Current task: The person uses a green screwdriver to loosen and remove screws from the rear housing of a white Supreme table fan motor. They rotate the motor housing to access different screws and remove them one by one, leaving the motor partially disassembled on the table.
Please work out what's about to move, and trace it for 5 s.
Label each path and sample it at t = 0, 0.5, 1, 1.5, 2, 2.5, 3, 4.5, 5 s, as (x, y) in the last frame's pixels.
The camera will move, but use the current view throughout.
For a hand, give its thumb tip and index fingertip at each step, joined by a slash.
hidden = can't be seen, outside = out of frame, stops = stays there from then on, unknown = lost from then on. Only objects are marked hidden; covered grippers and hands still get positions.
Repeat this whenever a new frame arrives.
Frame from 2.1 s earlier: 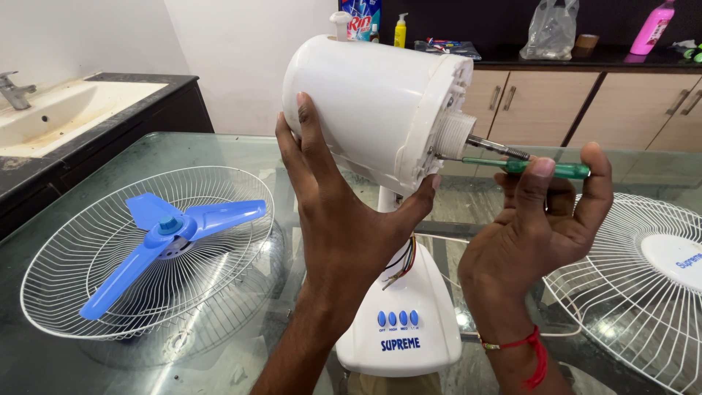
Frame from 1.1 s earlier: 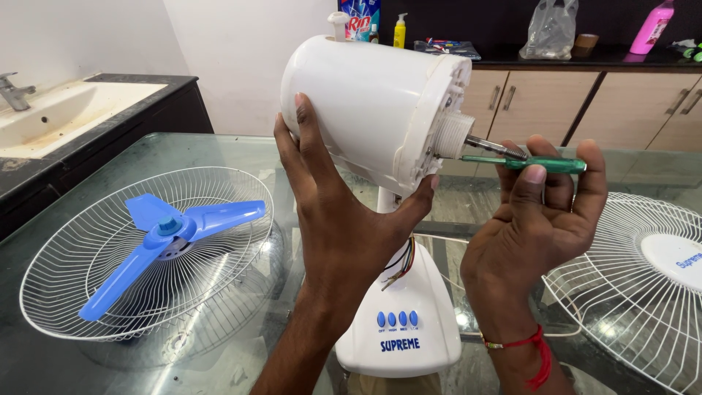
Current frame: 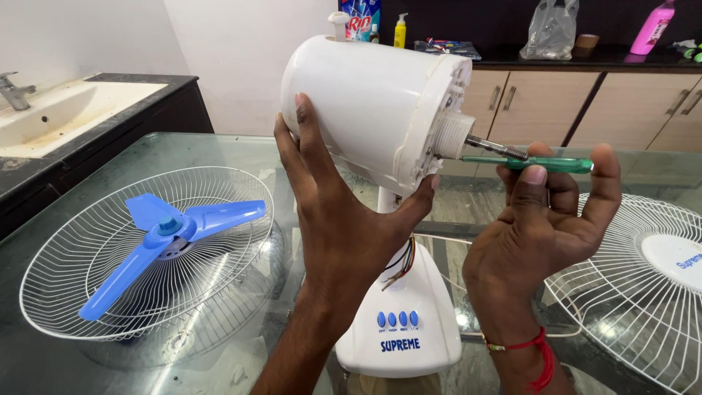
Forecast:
right hand: (537, 168)/(591, 156) (542, 166)/(585, 168) (535, 169)/(588, 161) (534, 169)/(590, 160) (532, 164)/(586, 166) (525, 168)/(586, 161) (538, 160)/(586, 163) (536, 162)/(584, 142) (534, 158)/(584, 142)

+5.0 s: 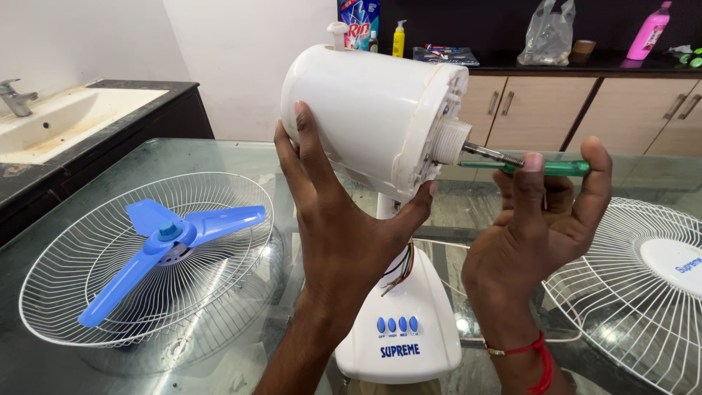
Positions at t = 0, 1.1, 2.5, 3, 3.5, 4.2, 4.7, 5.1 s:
green screwdriver: (522, 167) (522, 166) (508, 198) (494, 192) (484, 196) (590, 199) (572, 215) (549, 214)
small metal screw: (435, 162) (435, 162) (438, 165) (435, 165) (435, 163) (513, 183) (471, 209) hidden
left hand: (433, 192)/(291, 106) (434, 191)/(292, 105) (430, 193)/(294, 107) (430, 194)/(294, 106) (431, 193)/(294, 104) (430, 196)/(300, 111) (456, 224)/(445, 194) (454, 233)/(468, 212)
right hand: (531, 165)/(580, 149) (530, 165)/(583, 148) (454, 173)/(456, 160) (441, 173)/(445, 160) (444, 171)/(454, 159) (529, 187)/(523, 189) (489, 206)/(491, 198) (477, 221)/(467, 211)

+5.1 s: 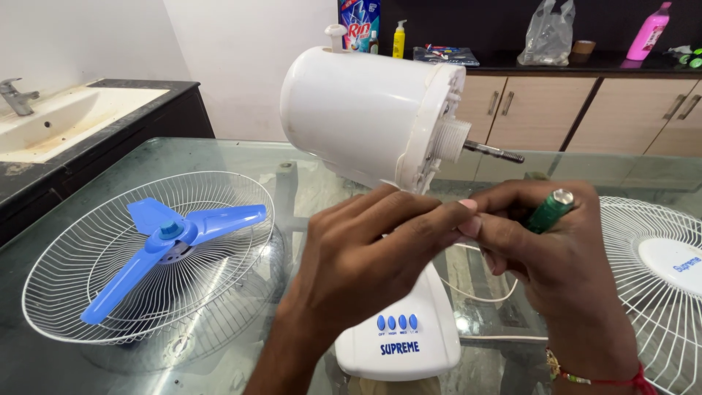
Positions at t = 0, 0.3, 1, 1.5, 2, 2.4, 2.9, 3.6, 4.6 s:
green screwdriver: (548, 213) (538, 215) (529, 212) (523, 210) (526, 207) (526, 205) (540, 197) (559, 185) (527, 189)
left hand: (454, 231)/(469, 210) (395, 222)/(403, 212) (255, 275)/(266, 262) (274, 300)/(274, 287) (279, 315)/(275, 311) (290, 282)/(283, 281) (318, 178)/(302, 181) (344, 155)/(293, 133) (425, 198)/(291, 115)
right hand: (477, 219)/(467, 210) (460, 221)/(459, 222) (451, 210)/(460, 212) (447, 208)/(459, 208) (452, 203)/(464, 205) (455, 201)/(465, 203) (566, 169)/(543, 222) (611, 192)/(575, 182) (535, 187)/(573, 182)

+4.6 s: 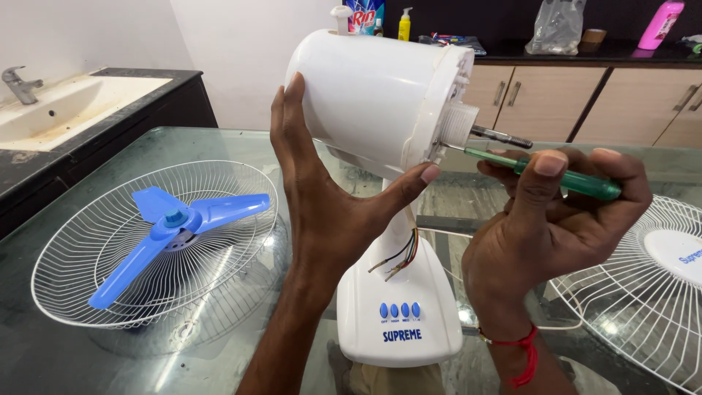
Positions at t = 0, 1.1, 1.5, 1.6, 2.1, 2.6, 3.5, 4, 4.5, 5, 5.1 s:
green screwdriver: (537, 170) (530, 157) (529, 159) (528, 159) (527, 158) (526, 157) (528, 157) (526, 156) (533, 159) (521, 159) (529, 158)
right hand: (547, 168)/(587, 163) (564, 164)/(576, 141) (566, 166)/(580, 140) (565, 166)/(580, 140) (556, 161)/(581, 144) (556, 162)/(582, 141) (554, 160)/(589, 133) (556, 154)/(593, 128) (552, 161)/(605, 132) (553, 161)/(595, 144) (559, 161)/(598, 147)

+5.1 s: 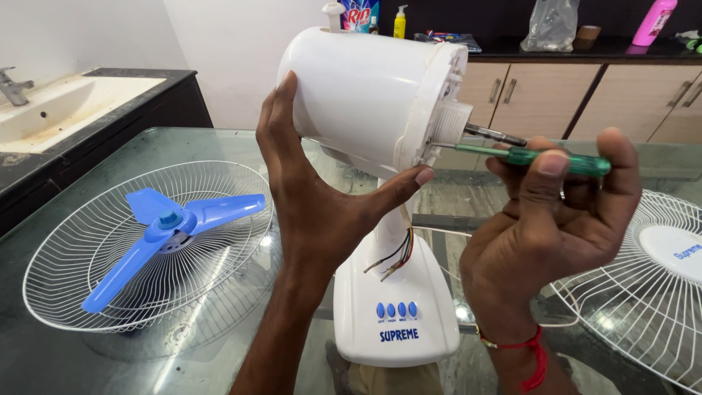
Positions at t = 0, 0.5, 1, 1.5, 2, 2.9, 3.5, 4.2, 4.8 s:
right hand: (554, 160)/(594, 145) (554, 158)/(589, 146) (552, 160)/(588, 146) (551, 153)/(590, 138) (547, 159)/(598, 132) (560, 166)/(597, 155) (553, 159)/(597, 163) (548, 158)/(601, 173) (559, 159)/(601, 174)

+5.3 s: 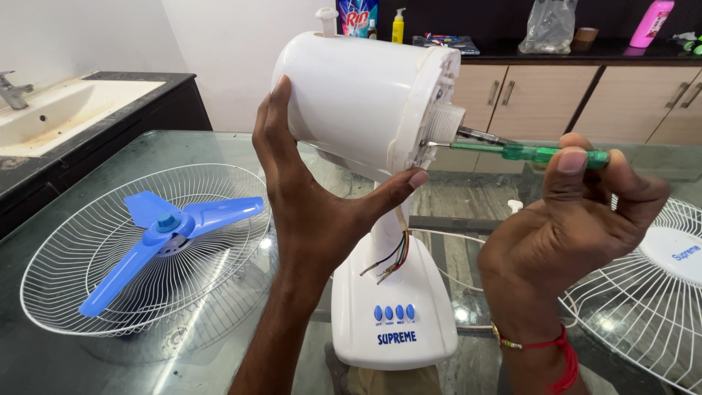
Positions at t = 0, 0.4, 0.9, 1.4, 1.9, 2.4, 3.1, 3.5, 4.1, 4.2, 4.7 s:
right hand: (572, 157)/(609, 171) (575, 156)/(613, 166) (564, 156)/(607, 157) (570, 156)/(608, 165) (560, 157)/(608, 150) (550, 150)/(600, 157) (548, 155)/(601, 153) (563, 149)/(599, 162) (577, 156)/(614, 158) (576, 153)/(615, 160) (571, 154)/(612, 157)

